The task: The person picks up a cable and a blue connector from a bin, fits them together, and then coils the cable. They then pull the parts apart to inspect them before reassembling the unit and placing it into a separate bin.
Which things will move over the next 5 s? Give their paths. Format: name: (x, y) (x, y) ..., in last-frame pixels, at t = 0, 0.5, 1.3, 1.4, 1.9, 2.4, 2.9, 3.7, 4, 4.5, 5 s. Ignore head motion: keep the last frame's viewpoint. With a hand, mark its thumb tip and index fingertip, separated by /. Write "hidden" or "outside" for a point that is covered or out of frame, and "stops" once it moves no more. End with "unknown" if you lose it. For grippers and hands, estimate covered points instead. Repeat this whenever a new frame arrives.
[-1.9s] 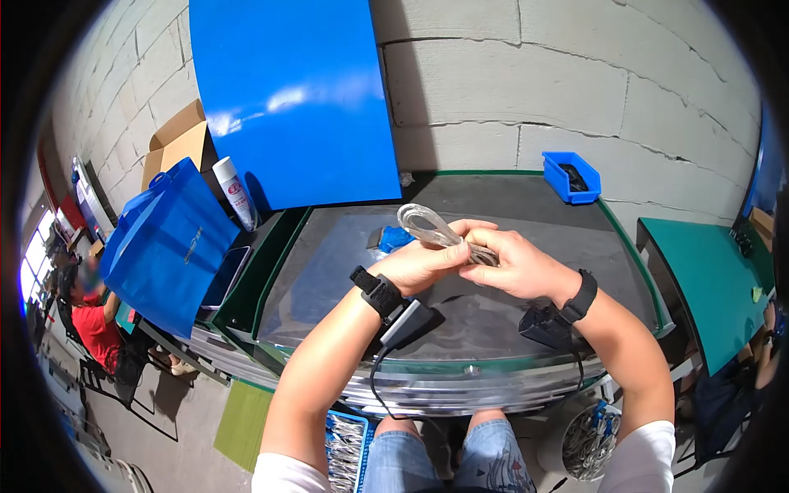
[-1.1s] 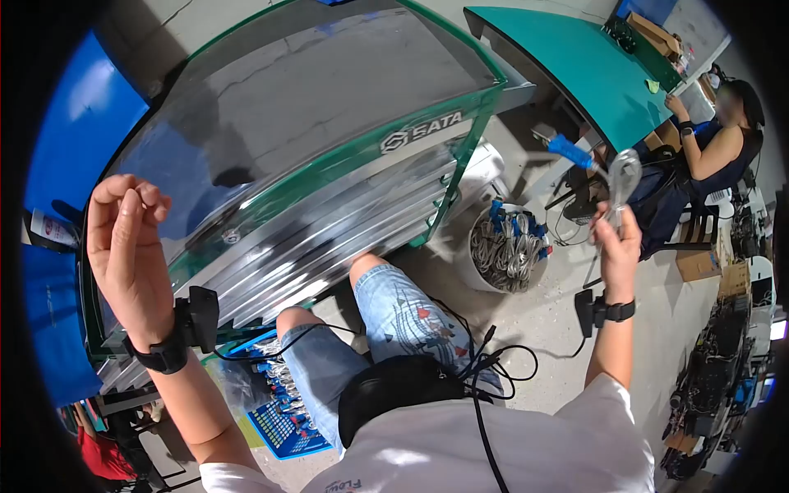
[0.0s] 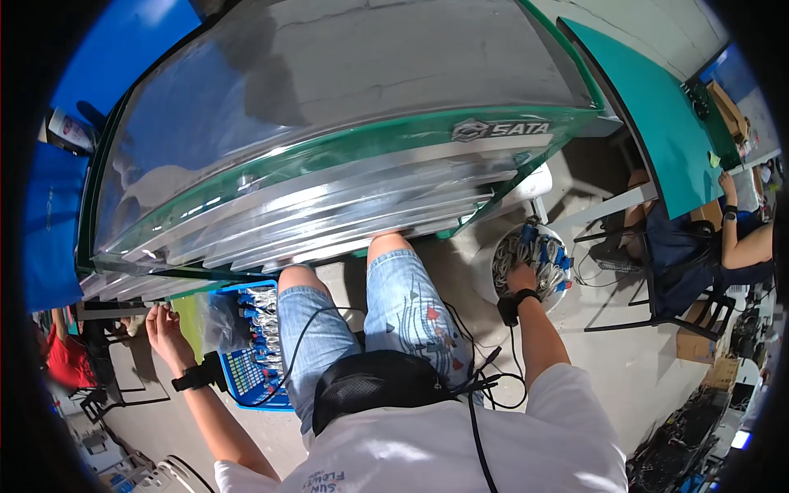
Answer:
silver cable with blue connector: hidden hidden hidden (274, 313) (238, 304) (98, 323) (163, 8) (190, 2) outside (179, 20) (186, 15)
small circuit board with green terminal block: hidden hidden hidden hidden hidden (58, 333) hidden (159, 18) (157, 18) (148, 36) (148, 25)
left hand: (160, 309)/(157, 306) (202, 336)/(202, 337) (279, 310)/(277, 310) (280, 308)/(278, 308) (233, 296)/(237, 304) (108, 328)/(95, 316) (173, 144)/(187, 48) (137, 15)/outside (126, 18)/outside (129, 39)/(139, 20) (132, 28)/(141, 13)
right hand: (514, 271)/(516, 266) (520, 263)/(518, 257) (305, 290)/(306, 288) (295, 288)/(296, 286) (279, 299)/(274, 296) (281, 316)/(253, 312) (117, 63)/outside (197, 20)/outside (194, 16)/outside (184, 36)/(187, 14) (178, 35)/(185, 4)

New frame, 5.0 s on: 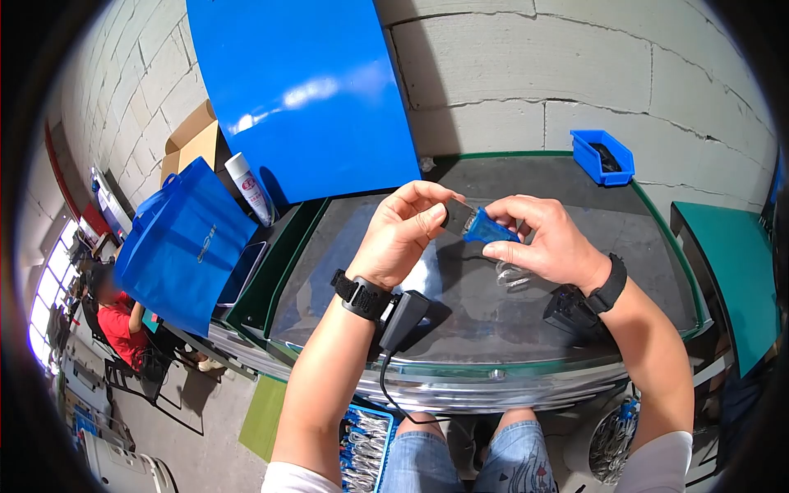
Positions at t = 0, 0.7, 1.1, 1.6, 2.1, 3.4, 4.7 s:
silver cable with blue connector: (499, 238) (503, 240) (503, 239) (495, 220) (492, 223) (502, 222) (503, 234)
left hand: (443, 210)/(443, 193) (438, 205)/(431, 192) (436, 204)/(431, 191) (450, 226)/(445, 184) (454, 233)/(444, 188) (452, 214)/(447, 191) (441, 229)/(447, 192)
right hand: (490, 252)/(490, 219) (501, 249)/(487, 243) (500, 230)/(483, 227) (499, 245)/(489, 202) (499, 242)/(489, 206) (505, 246)/(499, 221) (509, 242)/(484, 217)

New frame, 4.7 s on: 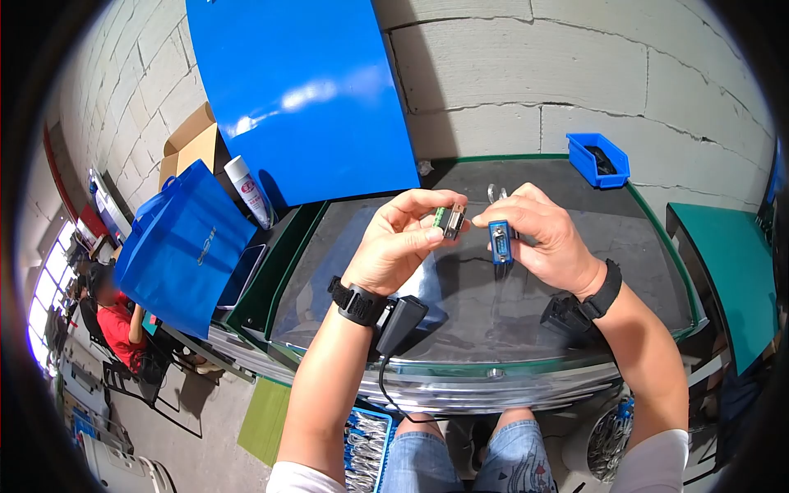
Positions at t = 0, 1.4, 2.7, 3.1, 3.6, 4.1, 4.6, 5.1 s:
silver cable with blue connector: (501, 237) (488, 232) (510, 220) (509, 229) (500, 236) (474, 233) (454, 226) (437, 224)
small circuit board with green terminal block: (448, 222) (448, 225) (421, 192) (414, 193) (401, 191) (390, 164) (356, 167) (321, 215)
left hand: (441, 232)/(446, 196) (453, 244)/(442, 209) (434, 207)/(428, 169) (448, 232)/(460, 180) (451, 217)/(461, 199) (472, 241)/(478, 208) (463, 224)/(471, 206) (441, 229)/(449, 191)
right hand: (506, 244)/(482, 221) (499, 248)/(483, 208) (508, 237)/(499, 190) (499, 233)/(490, 193) (498, 233)/(480, 198) (486, 240)/(478, 191) (494, 235)/(488, 209) (499, 227)/(491, 214)

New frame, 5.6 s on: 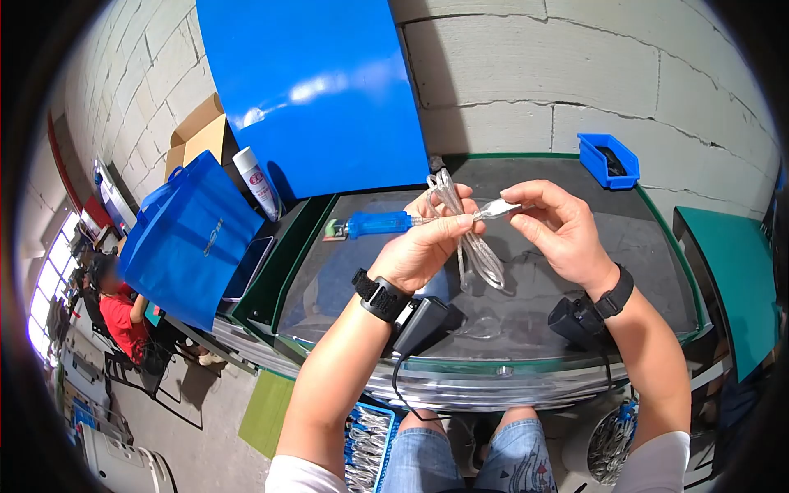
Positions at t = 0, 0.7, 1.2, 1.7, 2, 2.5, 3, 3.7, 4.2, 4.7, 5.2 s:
silver cable with blue connector: (456, 222) (476, 241) (447, 211) (452, 209) (442, 201) (452, 204) (455, 193) (454, 196) (433, 205) stops
small circuit board with green terminal block: (335, 229) (370, 194) (336, 227) (342, 219) (333, 221) (336, 185) (340, 155) (335, 184) hidden hidden hidden
left hand: (467, 221)/(467, 191) (484, 243)/(497, 214) (443, 195)/(443, 179) (463, 205)/(463, 185) (452, 194)/(462, 191) (495, 249)/(494, 222) (492, 252)/(491, 216) (490, 256)/(489, 221) (478, 227)/(476, 196) (479, 238)/(474, 188) (457, 205)/(469, 175)
right hand: (517, 218)/(507, 203) (523, 211)/(522, 224) (495, 248)/(500, 243) (508, 222)/(501, 240) (499, 238)/(511, 228) (505, 225)/(503, 238) (514, 216)/(511, 233) (511, 220)/(512, 234) (500, 253)/(503, 232) (495, 249)/(501, 213) (498, 243)/(518, 205)

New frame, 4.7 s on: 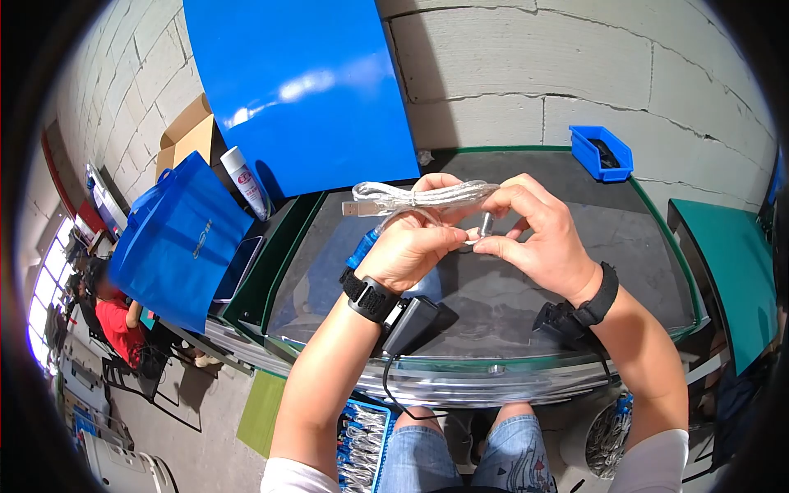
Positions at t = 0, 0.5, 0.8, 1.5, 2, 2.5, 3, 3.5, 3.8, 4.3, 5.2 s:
silver cable with blue connector: (413, 200) (411, 203) (410, 210) (489, 196) (697, 416) (645, 418) hidden hidden hidden hidden hidden
small circuit board with green terminal block: hidden hidden (328, 261) (399, 191) (630, 421) hidden hidden hidden hidden hidden hidden
silver cable with blue connector and terminal board: hidden hidden hidden hidden hidden hidden hidden hidden hidden (359, 457) (280, 405)
left hand: (465, 234)/(459, 182) (440, 200)/(454, 169) (451, 200)/(459, 166) (440, 191)/(472, 196) (437, 202)/(453, 198) (383, 204)/(393, 188) (269, 355)/(269, 333) (289, 424)/(291, 425) (348, 463)/(347, 464) (370, 456)/(367, 457) (307, 440)/(277, 408)
right hand: (482, 245)/(488, 208) (485, 239)/(505, 199) (484, 237)/(502, 200) (511, 225)/(511, 213) (698, 440)/(698, 414) (636, 432)/(647, 418) (615, 444)/(622, 434) (575, 441)/(569, 440) (468, 447)/(463, 448) (412, 433)/(409, 432) (439, 468)/(413, 455)

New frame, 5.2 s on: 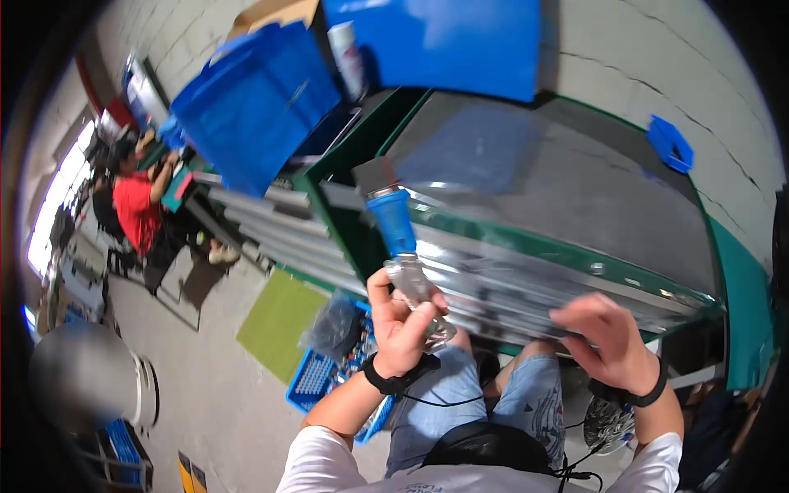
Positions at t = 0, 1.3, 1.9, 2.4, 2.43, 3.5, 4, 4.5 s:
silver cable with blue connector and terminal board: (404, 259) (630, 134) (640, 137) (636, 147) (635, 149) (638, 146) (637, 138) (640, 139)
left hand: (429, 305)/(398, 263) (620, 122)/(625, 101) (622, 131)/(620, 107) (619, 132)/(619, 115) (619, 133)/(617, 116) (618, 132)/(618, 117) (619, 120)/(614, 114) (621, 126)/(620, 106)
right hand: (570, 341)/(561, 318) (622, 157)/(626, 132) (641, 153)/(641, 126) (631, 163)/(632, 139) (631, 164)/(631, 140) (639, 162)/(629, 151) (637, 150)/(632, 141) (638, 154)/(639, 132)

